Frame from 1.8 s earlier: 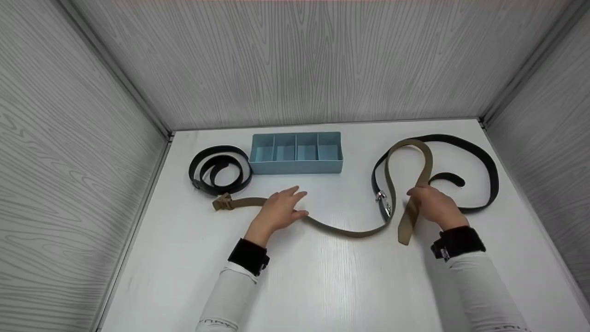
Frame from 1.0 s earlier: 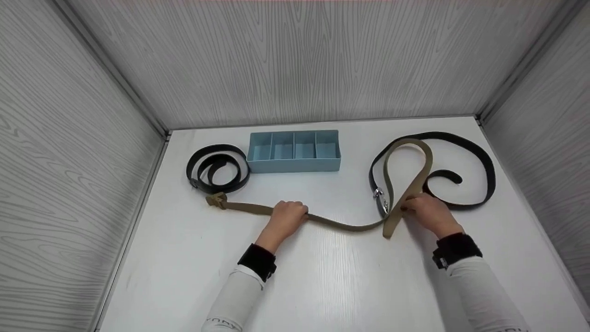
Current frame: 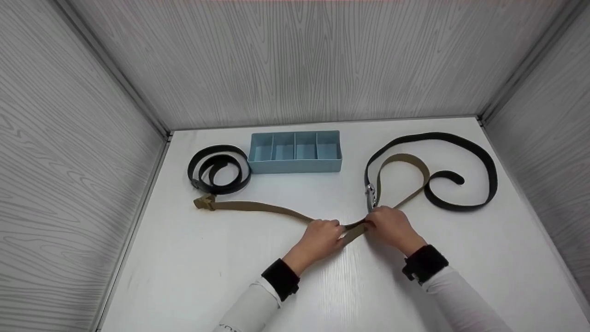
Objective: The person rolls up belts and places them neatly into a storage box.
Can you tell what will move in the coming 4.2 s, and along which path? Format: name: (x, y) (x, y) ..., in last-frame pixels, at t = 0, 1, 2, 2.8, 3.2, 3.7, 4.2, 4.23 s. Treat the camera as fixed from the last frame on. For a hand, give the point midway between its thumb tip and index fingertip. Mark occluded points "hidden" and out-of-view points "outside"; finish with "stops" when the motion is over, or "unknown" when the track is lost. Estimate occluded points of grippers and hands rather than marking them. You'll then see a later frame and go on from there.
tan canvas belt: (353, 230) (345, 230) (334, 222) (359, 214) (354, 215) (352, 215) stops
left hand: (337, 232) (313, 227) (301, 212) (325, 223) (318, 222) (312, 222) (314, 215) (314, 215)
right hand: (363, 221) (358, 208) (354, 222) (339, 226) stops

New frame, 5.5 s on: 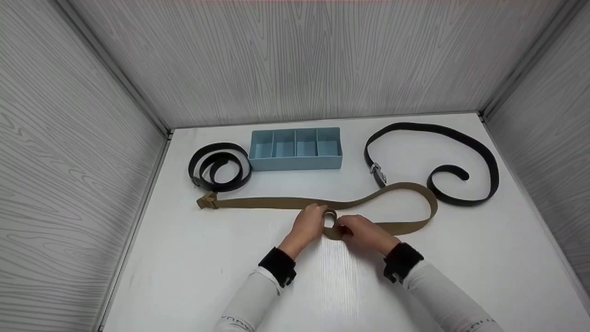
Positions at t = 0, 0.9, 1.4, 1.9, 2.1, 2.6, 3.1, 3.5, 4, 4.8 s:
tan canvas belt: (348, 205) (347, 205) (337, 205) (340, 204) (340, 205) (340, 204) (350, 196) (357, 193) (364, 238) (350, 225)
left hand: (320, 208) (325, 214) (327, 213) (327, 215) (324, 212) (332, 231) (317, 230) (295, 230) (292, 227) (286, 220)
right hand: (336, 229) (345, 218) (340, 215) (338, 221) (336, 222) (335, 224) (339, 217) (400, 199) (418, 196) (381, 225)

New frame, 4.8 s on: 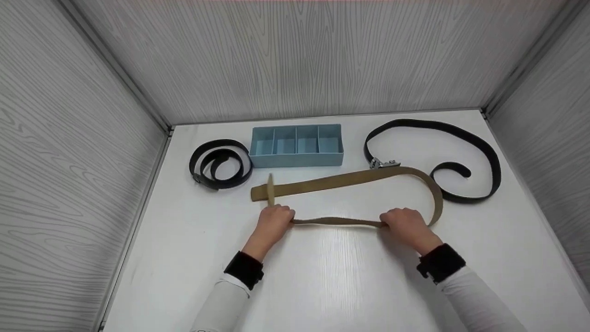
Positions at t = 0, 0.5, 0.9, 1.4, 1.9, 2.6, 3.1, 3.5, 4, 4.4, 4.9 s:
tan canvas belt: (350, 221) (351, 193) (349, 183) (351, 200) (348, 207) (336, 210) (350, 208) (350, 208) (327, 195) (340, 200) (339, 202)
left hand: (287, 217) (282, 201) (303, 213) (289, 210) (287, 212) (298, 207) (304, 204) (309, 204) (304, 205) (298, 204) (287, 203)
right hand: (381, 222) (382, 201) (371, 204) (376, 202) (368, 211) (343, 212) (313, 213) (312, 214) (331, 199) (355, 201) (361, 200)

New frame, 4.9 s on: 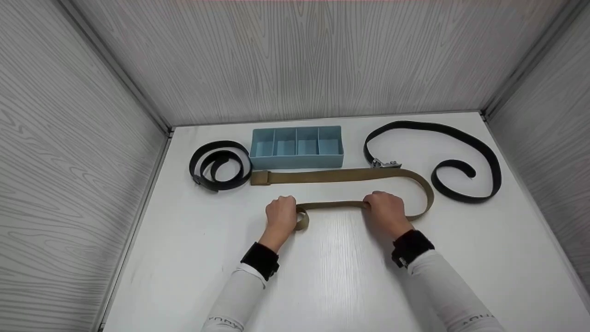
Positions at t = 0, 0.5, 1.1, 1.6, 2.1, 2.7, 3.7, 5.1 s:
tan canvas belt: (339, 204) (340, 204) (340, 204) (327, 197) (321, 202) (324, 207) (326, 211) (329, 210)
left hand: (288, 204) (289, 201) (291, 202) (302, 207) (304, 205) (306, 207) (313, 208) (313, 208)
right hand: (361, 201) (360, 204) (356, 206) (326, 206) (323, 207) (326, 212) (329, 207) (332, 214)

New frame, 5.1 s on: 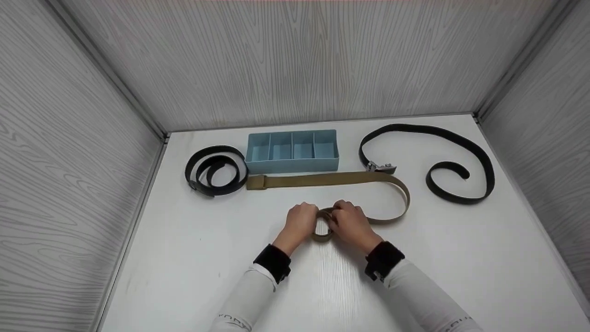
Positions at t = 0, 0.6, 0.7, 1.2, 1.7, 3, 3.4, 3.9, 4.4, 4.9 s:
tan canvas belt: (325, 213) (329, 216) (329, 217) (329, 216) (326, 219) (332, 216) (335, 213) (348, 212) (338, 207) (335, 206)
left hand: (310, 212) (315, 214) (315, 214) (314, 215) (313, 217) (310, 214) (298, 212) (284, 214) (296, 215) (304, 214)
right hand: (328, 218) (329, 216) (332, 216) (333, 212) (332, 218) (345, 220) (366, 216) (397, 209) (348, 213) (324, 219)

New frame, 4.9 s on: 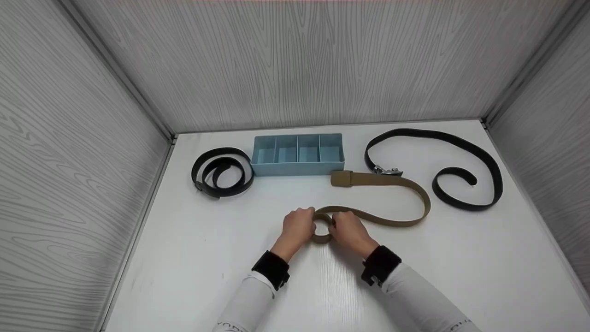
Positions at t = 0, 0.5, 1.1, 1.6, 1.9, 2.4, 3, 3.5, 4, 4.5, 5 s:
tan canvas belt: (339, 209) (333, 215) (334, 213) (334, 215) (333, 217) (335, 217) (337, 219) (339, 220) (335, 215) (331, 223) (332, 223)
right hand: (329, 223) (331, 220) (332, 220) (336, 220) (334, 216) (336, 221) (344, 212) (348, 221) (337, 223) stops

